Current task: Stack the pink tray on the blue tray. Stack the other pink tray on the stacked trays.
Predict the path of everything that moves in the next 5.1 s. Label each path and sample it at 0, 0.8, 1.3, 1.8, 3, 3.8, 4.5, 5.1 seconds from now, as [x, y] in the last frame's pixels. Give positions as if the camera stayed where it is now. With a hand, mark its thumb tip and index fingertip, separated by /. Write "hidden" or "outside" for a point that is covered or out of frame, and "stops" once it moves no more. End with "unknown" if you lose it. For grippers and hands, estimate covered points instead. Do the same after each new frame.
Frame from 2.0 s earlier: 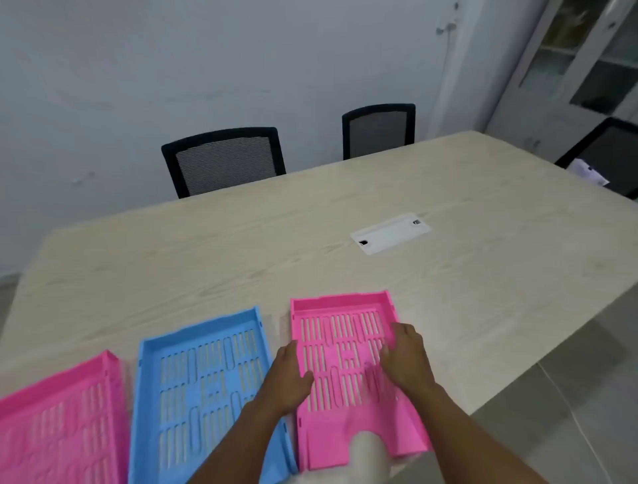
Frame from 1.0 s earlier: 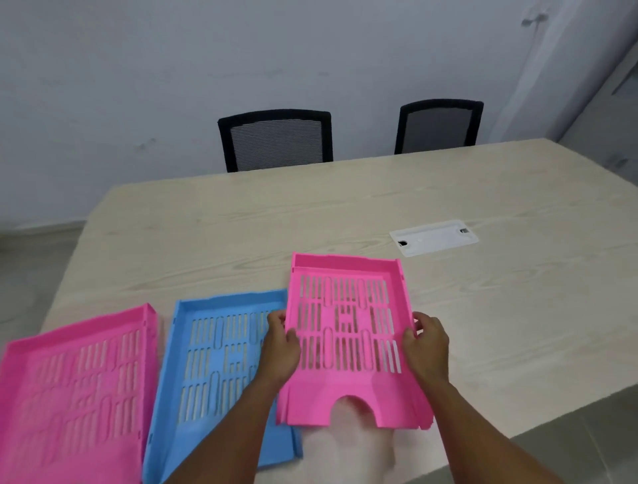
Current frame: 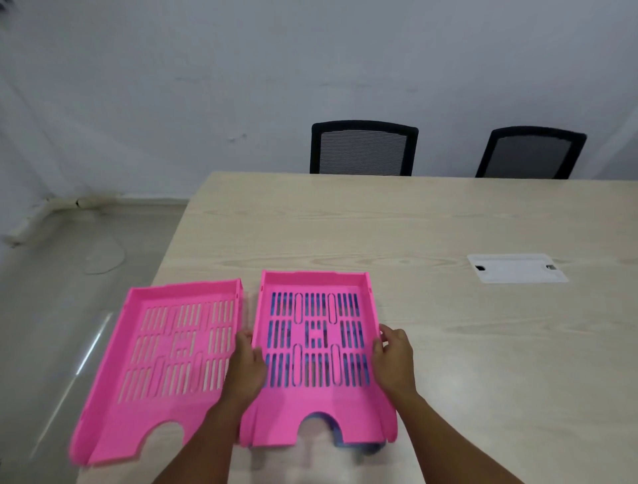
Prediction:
pink plastic tray: [317, 353] [334, 349] [336, 347] [338, 350] [344, 349] stops
pink plastic tray: [171, 364] [171, 364] [171, 364] [171, 364] [171, 362] [204, 326] [343, 340] [344, 337]
left hand: [256, 351]/[258, 335] [277, 348]/[271, 320] [279, 344]/[270, 317] [281, 343]/[274, 319] [106, 389]/[85, 369] [123, 358]/[130, 334] [277, 346]/[280, 326] [281, 343]/[282, 323]
right hand: [382, 338]/[374, 331] [398, 332]/[394, 322] [400, 332]/[395, 319] [400, 335]/[397, 318] [216, 350]/[231, 331] [270, 313]/[267, 296] [408, 342]/[395, 325] [411, 334]/[397, 319]

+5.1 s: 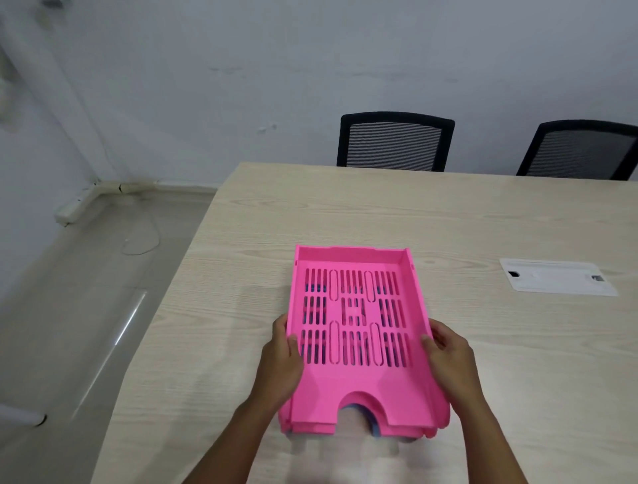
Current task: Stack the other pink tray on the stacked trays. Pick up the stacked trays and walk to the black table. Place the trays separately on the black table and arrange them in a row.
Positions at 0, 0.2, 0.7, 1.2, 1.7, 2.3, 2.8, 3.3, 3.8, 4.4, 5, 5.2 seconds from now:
pink plastic tray: [357, 349] [357, 349] [357, 349] [348, 346] [201, 390] outside outside outside outside outside outside outside
blue plastic tray: hidden hidden hidden [349, 354] [203, 398] outside outside outside hidden hidden outside outside
pink plastic tray: [358, 335] [360, 335] [359, 336] [348, 338] [189, 388] outside outside outside outside outside outside outside
left hand: [293, 336]/[296, 316] [296, 335]/[300, 316] [302, 314]/[288, 311] [296, 329]/[304, 332] [100, 444]/[127, 426] outside outside unknown
right hand: [428, 339]/[415, 322] [430, 341]/[418, 323] [416, 325]/[414, 325] [407, 319]/[388, 326] [242, 333]/[229, 350] outside outside outside outside outside outside outside

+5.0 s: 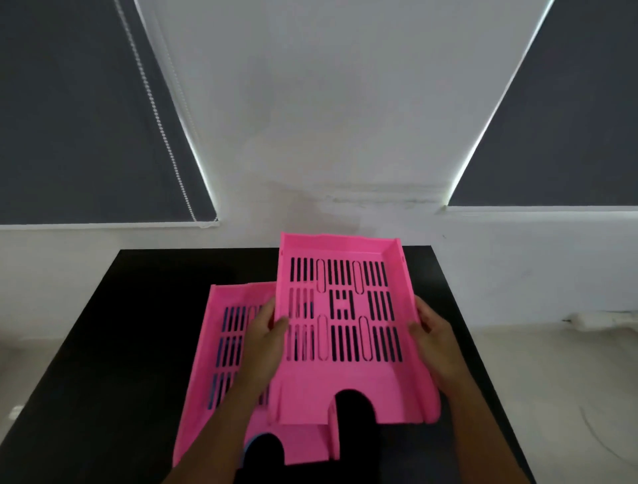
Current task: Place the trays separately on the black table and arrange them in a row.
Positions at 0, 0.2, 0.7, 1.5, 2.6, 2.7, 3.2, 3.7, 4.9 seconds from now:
pink plastic tray: [239, 369] [239, 369] [239, 369] [239, 369] [271, 362] [259, 354] [157, 361] [147, 382] [142, 384]
pink plastic tray: [346, 326] [393, 332] [399, 351] [401, 359] stops
left hand: [285, 320]/[290, 297] [341, 322]/[343, 303] [375, 341]/[346, 327] [363, 336]/[354, 313] [191, 355]/[203, 347] [175, 349]/[188, 342] [34, 375]/[49, 357] [28, 388]/[37, 384] [207, 378]/[183, 338]
right hand: [403, 316]/[396, 297] [455, 317]/[443, 304] [456, 336]/[450, 322] [457, 330]/[449, 328] [312, 345]/[308, 323] [299, 340]/[294, 318] [179, 334]/[168, 322] [164, 358]/[157, 348] [313, 370]/[354, 357]

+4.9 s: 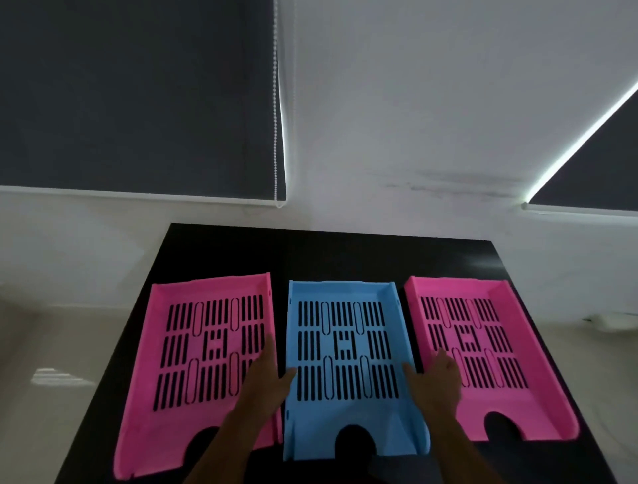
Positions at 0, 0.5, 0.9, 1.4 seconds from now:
pink plastic tray: [207, 365] [236, 356] [242, 345] [253, 299]
blue plastic tray: [348, 363] [359, 361] [361, 350] [360, 308]
pink plastic tray: [477, 355] [472, 360] [472, 350] [462, 313]
left hand: [299, 368]/[269, 325] [310, 367]/[289, 335] [313, 350]/[298, 337] [315, 306]/[301, 295]
right hand: [400, 364]/[438, 353] [413, 366]/[416, 369] [416, 352]/[419, 358] [411, 311]/[412, 316]

